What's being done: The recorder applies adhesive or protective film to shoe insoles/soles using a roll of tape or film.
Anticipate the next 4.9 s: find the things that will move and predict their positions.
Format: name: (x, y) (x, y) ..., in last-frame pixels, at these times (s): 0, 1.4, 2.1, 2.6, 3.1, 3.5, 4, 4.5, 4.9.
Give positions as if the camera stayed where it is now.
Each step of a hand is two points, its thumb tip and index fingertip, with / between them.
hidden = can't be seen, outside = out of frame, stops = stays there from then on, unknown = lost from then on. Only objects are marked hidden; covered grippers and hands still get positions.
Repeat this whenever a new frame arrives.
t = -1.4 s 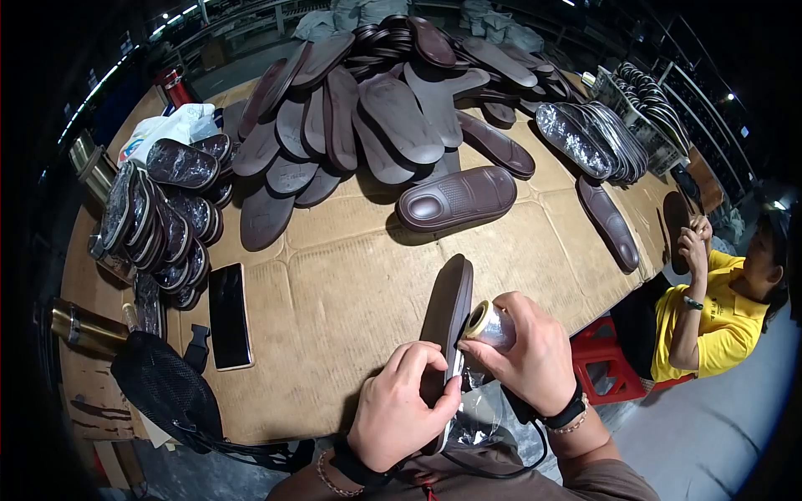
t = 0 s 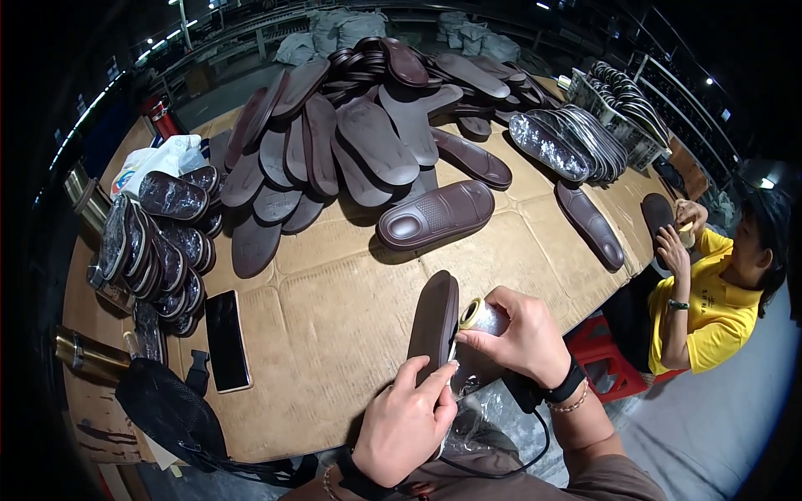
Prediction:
roll of clear film with yellow tape edge: (485, 319) (480, 322) (483, 309) (480, 310) (474, 307) (479, 291) (476, 289) stops
left hand: (448, 392)/(448, 366) (445, 392)/(450, 352) (448, 393)/(450, 350) (447, 394)/(449, 349) (439, 389)/(440, 331) (433, 390)/(440, 330) (434, 392)/(440, 330) (436, 392)/(441, 330) (445, 370)/(440, 319)
right hand: (461, 337)/(488, 312) (461, 341)/(487, 313) (466, 324)/(486, 296) (465, 324)/(486, 299) (458, 319)/(481, 297) (460, 310)/(474, 278) (461, 300)/(480, 275) stops

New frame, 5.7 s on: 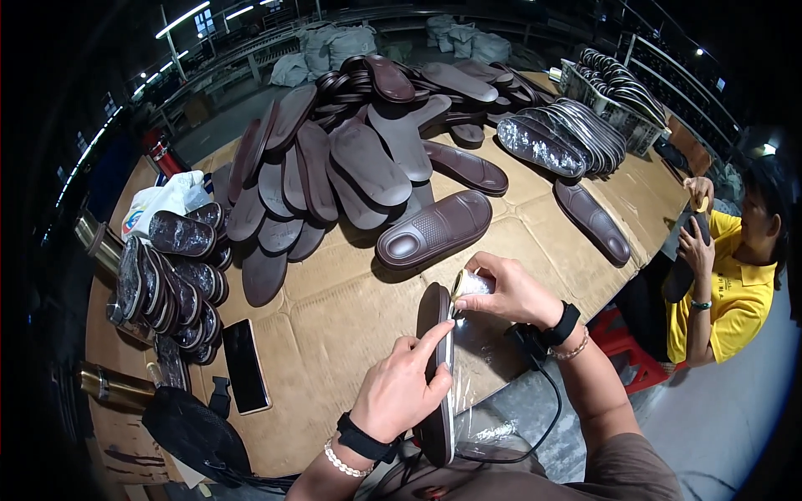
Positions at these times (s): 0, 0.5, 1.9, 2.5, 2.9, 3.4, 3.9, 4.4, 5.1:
dark brown shoe sole: (437, 368) hidden (434, 362) (436, 403) (379, 364) (387, 380) (390, 387) (391, 387) (395, 382)
roll of clear film with yellow tape edge: (474, 287) (471, 280) (464, 281) (464, 314) (478, 303) (471, 324) (471, 307) (468, 325) (474, 370)
right hand: (456, 307)/(469, 279) (452, 299)/(470, 267) (446, 300)/(463, 268) (443, 336)/(460, 296) (429, 350)/(451, 264) (443, 366)/(459, 297) (438, 338)/(465, 277) (437, 352)/(461, 292) (449, 404)/(461, 334)

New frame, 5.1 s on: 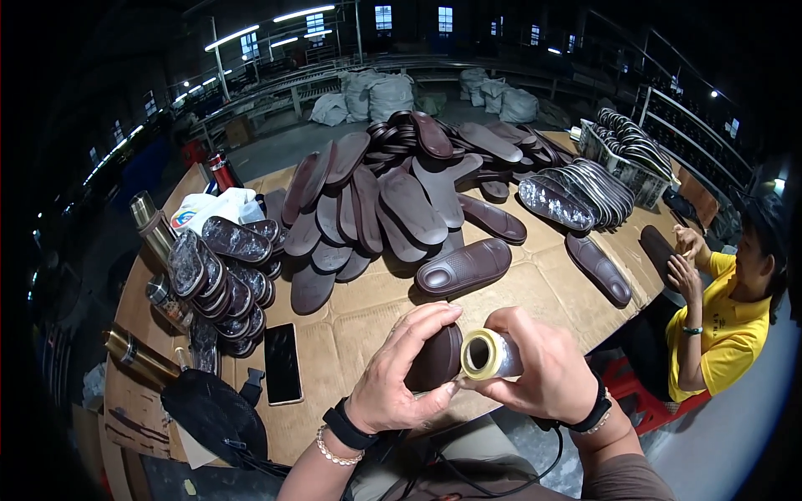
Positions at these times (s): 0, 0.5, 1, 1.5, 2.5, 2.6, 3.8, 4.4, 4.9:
dark brown shoe sole: (434, 361) (442, 359) (440, 357) (436, 371) (431, 380) (431, 381) (424, 399) (413, 392) (478, 376)
roll of clear film with yellow tape edge: (493, 354) (512, 328) (504, 322) (497, 343) (502, 338) (501, 339) (491, 414) (467, 434) (489, 436)
left hand: (452, 387)/(454, 310) (460, 391)/(457, 307) (459, 388)/(457, 308) (461, 404)/(443, 321) (459, 422)/(449, 345) (459, 422)/(449, 345) (473, 466)/(449, 396) (465, 461)/(433, 408) (482, 465)/(473, 410)
right hand: (472, 383)/(485, 326) (480, 360)/(501, 302) (475, 350)/(503, 298) (471, 373)/(488, 311) (473, 366)/(500, 315) (472, 365)/(500, 315) (473, 438)/(488, 393) (462, 455)/(461, 414) (483, 451)/(479, 409)

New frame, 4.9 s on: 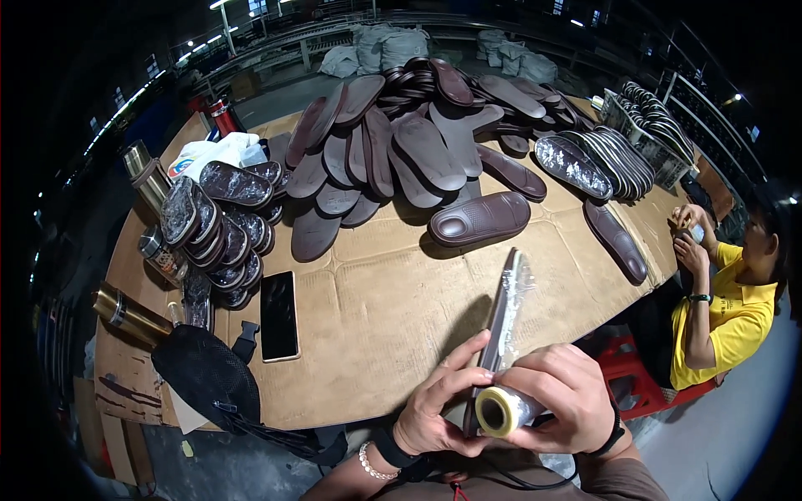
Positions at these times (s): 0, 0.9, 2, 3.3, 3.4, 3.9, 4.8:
dark brown shoe sole: (496, 338) (457, 332) (457, 326) (448, 326) stops
roll of clear film with yellow tape edge: (508, 408) (506, 370) (506, 359) (496, 350) (494, 348) (492, 345) (484, 355)
left hand: (493, 438)/(490, 377) (470, 409)/(469, 354) (478, 397)/(474, 357) (453, 393)/(452, 343) (454, 393)/(452, 341) (454, 390)/(451, 339) (459, 379)/(447, 339)
right hand: (498, 425)/(500, 377) (490, 396)/(501, 351) (492, 379)/(507, 338) (470, 374)/(490, 332) (469, 368)/(491, 329) (468, 362)/(491, 324) (466, 376)/(480, 331)

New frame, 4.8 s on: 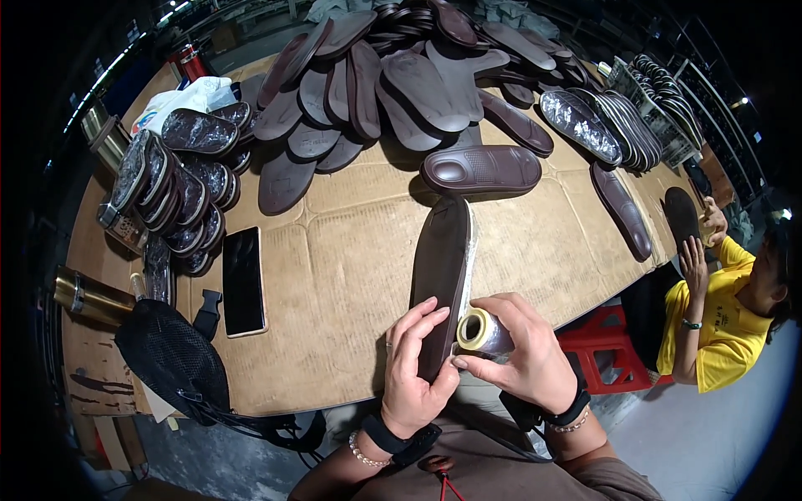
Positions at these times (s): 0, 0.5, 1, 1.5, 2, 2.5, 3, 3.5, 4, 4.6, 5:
dark brown shoe sole: (442, 291) (442, 289) (443, 288) (443, 288) (442, 286) (443, 286) (443, 287) (436, 282) (414, 275) stops
roll of clear film with yellow tape edge: (485, 333) (502, 313) (495, 313) (495, 312) (497, 313) (499, 299) (497, 298) (483, 302) (461, 293) (451, 307) (450, 309)
right hand: (463, 357)/(481, 304) (471, 333)/(499, 297) (470, 323)/(498, 294) (475, 325)/(500, 291) (473, 334)/(491, 299) (475, 309)/(504, 283) (474, 309)/(502, 281) (460, 318)/(489, 280) (439, 275)/(471, 255) (449, 261)/(453, 273) (448, 312)/(441, 286)

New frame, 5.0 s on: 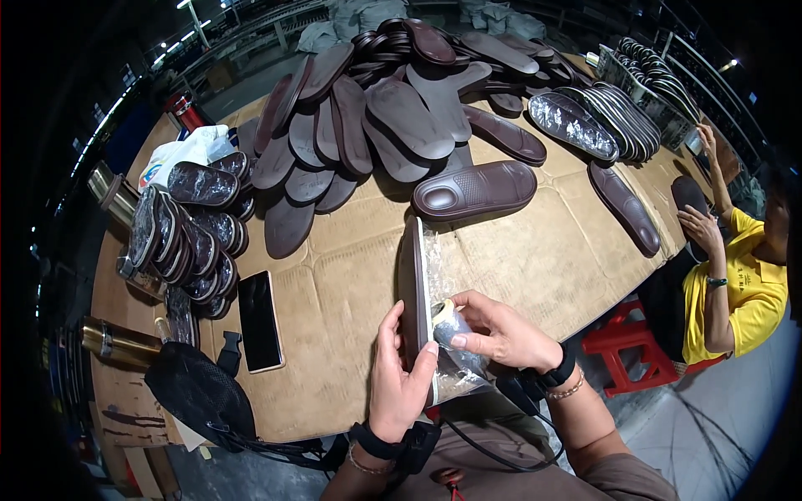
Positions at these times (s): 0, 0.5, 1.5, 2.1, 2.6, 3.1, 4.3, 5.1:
dark brown shoe sole: (415, 306) (424, 304) (423, 303) (431, 302) (429, 303) (428, 303) stops
roll of clear film with yellow tape edge: (455, 332) (489, 338) (478, 329) (485, 315) (488, 309) (483, 306) (478, 298) (474, 294)
left hand: (432, 345)/(400, 306) (436, 349)/(405, 305) (444, 349)/(409, 308) (452, 354)/(413, 309) (448, 358)/(412, 306) (444, 356)/(413, 304) (441, 338)/(402, 297) (441, 330)/(397, 287)
right hand: (449, 337)/(444, 311) (473, 359)/(487, 313) (468, 351)/(460, 303) (462, 339)/(468, 295) (464, 331)/(472, 296) (459, 327)/(470, 291) (458, 323)/(465, 286) (458, 313)/(471, 277)

